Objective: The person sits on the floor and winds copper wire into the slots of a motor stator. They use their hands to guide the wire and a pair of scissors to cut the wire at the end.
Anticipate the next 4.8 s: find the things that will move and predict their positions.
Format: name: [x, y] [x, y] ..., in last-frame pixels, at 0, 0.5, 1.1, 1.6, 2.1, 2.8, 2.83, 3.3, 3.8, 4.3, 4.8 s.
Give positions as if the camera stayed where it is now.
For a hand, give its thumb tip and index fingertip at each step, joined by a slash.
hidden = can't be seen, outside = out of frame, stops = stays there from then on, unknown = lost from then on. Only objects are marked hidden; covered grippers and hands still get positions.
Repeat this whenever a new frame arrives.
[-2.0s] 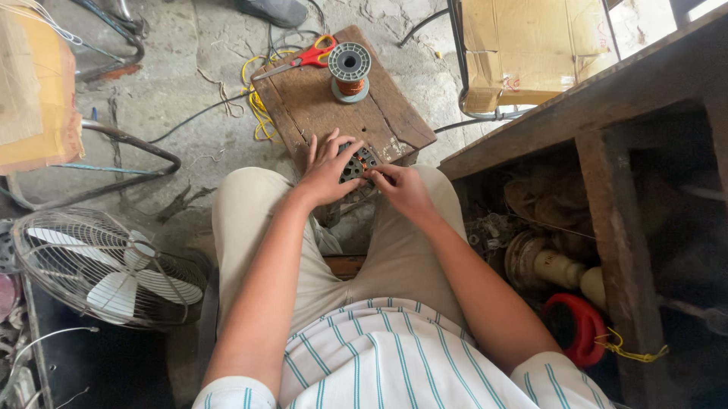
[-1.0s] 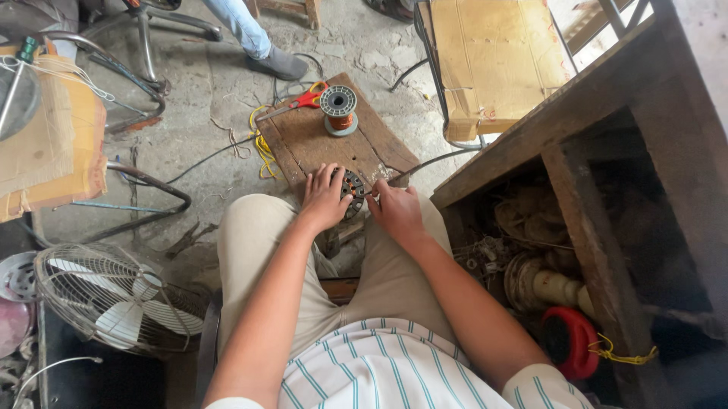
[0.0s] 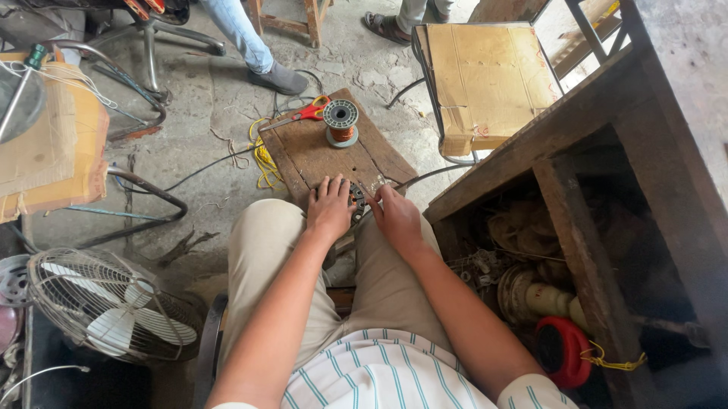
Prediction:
left hand: [354, 208]/[345, 180] [350, 228]/[345, 190] [351, 251]/[345, 209] [353, 246]/[345, 210] [352, 248]/[344, 209] [353, 249]/[345, 210] [353, 249]/[345, 210] [354, 249]/[345, 210] [355, 250]/[346, 211] [357, 239]/[346, 206] [345, 210]/[343, 188]

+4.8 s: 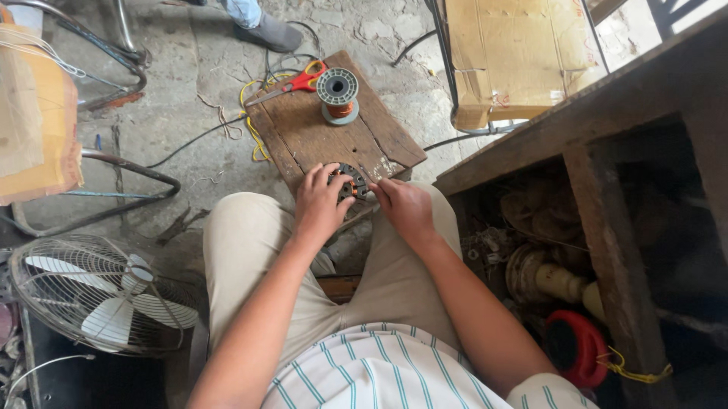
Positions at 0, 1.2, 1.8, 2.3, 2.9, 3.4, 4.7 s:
thin copper wire strand: [371, 185] [369, 198] [355, 219] [355, 216] [352, 194] [364, 201] [349, 194]
right hand: [372, 187]/[386, 196] [373, 200]/[384, 206] [355, 227]/[367, 235] [359, 221]/[361, 220] [354, 195]/[347, 197] [366, 205]/[377, 212] [354, 204]/[350, 204]

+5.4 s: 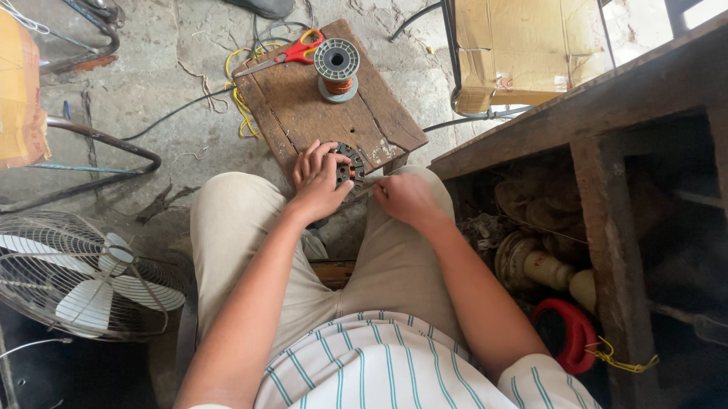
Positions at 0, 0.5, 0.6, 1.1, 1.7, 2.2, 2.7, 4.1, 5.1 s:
thin copper wire strand: [371, 183] [366, 189] [368, 189] [368, 184] [357, 199] [352, 177] [373, 184] [353, 199] [356, 174]
right hand: [376, 189]/[384, 193] [369, 201]/[378, 204] [373, 202]/[383, 204] [374, 198]/[375, 198] [371, 219]/[365, 213] [357, 180]/[349, 181] [379, 192]/[384, 194] [356, 213]/[357, 215] [361, 177]/[352, 178]

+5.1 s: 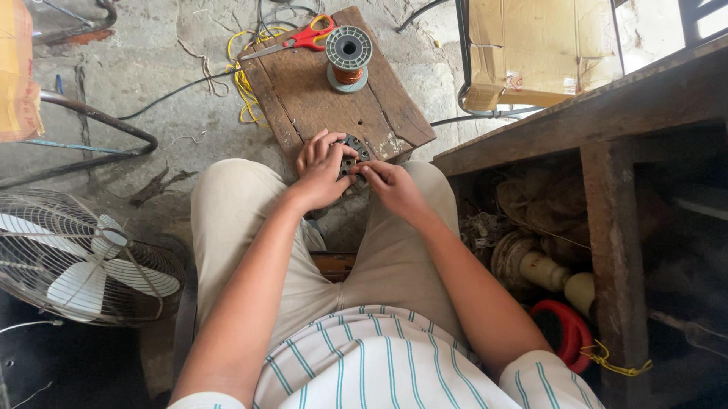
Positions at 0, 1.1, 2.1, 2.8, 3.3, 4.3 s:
thin copper wire strand: [358, 165] [351, 194] [357, 195] [368, 162] [373, 179] [356, 189]
right hand: [364, 169]/[354, 169] [361, 208]/[352, 203] [378, 213]/[358, 206] [379, 164]/[369, 170] [379, 190]/[389, 194] [358, 203]/[361, 209]

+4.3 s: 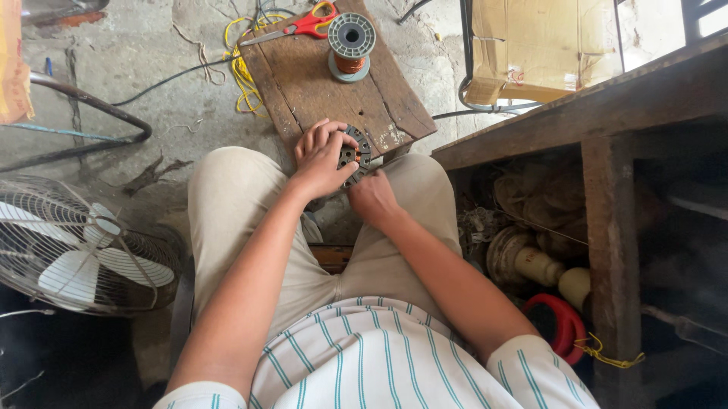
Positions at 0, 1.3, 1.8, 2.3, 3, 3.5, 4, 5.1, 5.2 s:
thin copper wire strand: [354, 182] [373, 154] [376, 169] [371, 178] [371, 165] [368, 172] [373, 163] [367, 193] [370, 188]
right hand: [356, 196]/[359, 201] [380, 154]/[365, 158] [382, 179]/[383, 181] [373, 186]/[384, 191] [370, 171]/[378, 179] [365, 182]/[374, 187] [372, 174]/[376, 178] [381, 209]/[374, 206] [384, 205]/[377, 200]

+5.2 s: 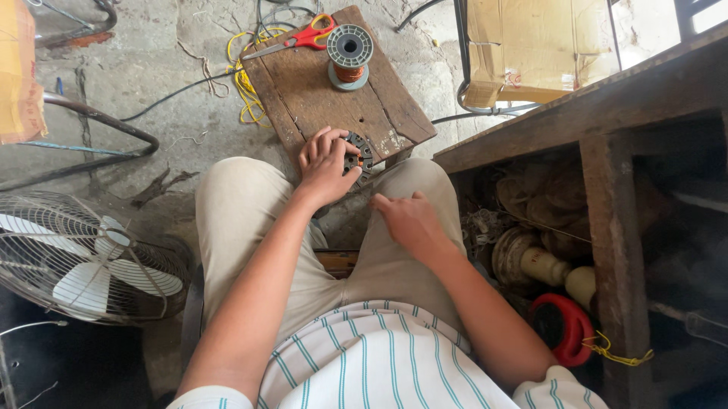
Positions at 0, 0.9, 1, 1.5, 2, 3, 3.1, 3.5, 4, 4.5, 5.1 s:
thin copper wire strand: [373, 194] [382, 163] [383, 169] [371, 174] [355, 188] [375, 159] [382, 164] [374, 179] [371, 175] [362, 189] [365, 162]
right hand: [387, 211]/[381, 206] [388, 163]/[382, 177] [389, 171]/[388, 180] [375, 182]/[380, 188] [368, 204]/[356, 199] [381, 158]/[371, 166] [385, 171]/[389, 173] [378, 186]/[383, 188] [373, 183]/[376, 187] [382, 207]/[362, 193] [370, 162]/[360, 165]

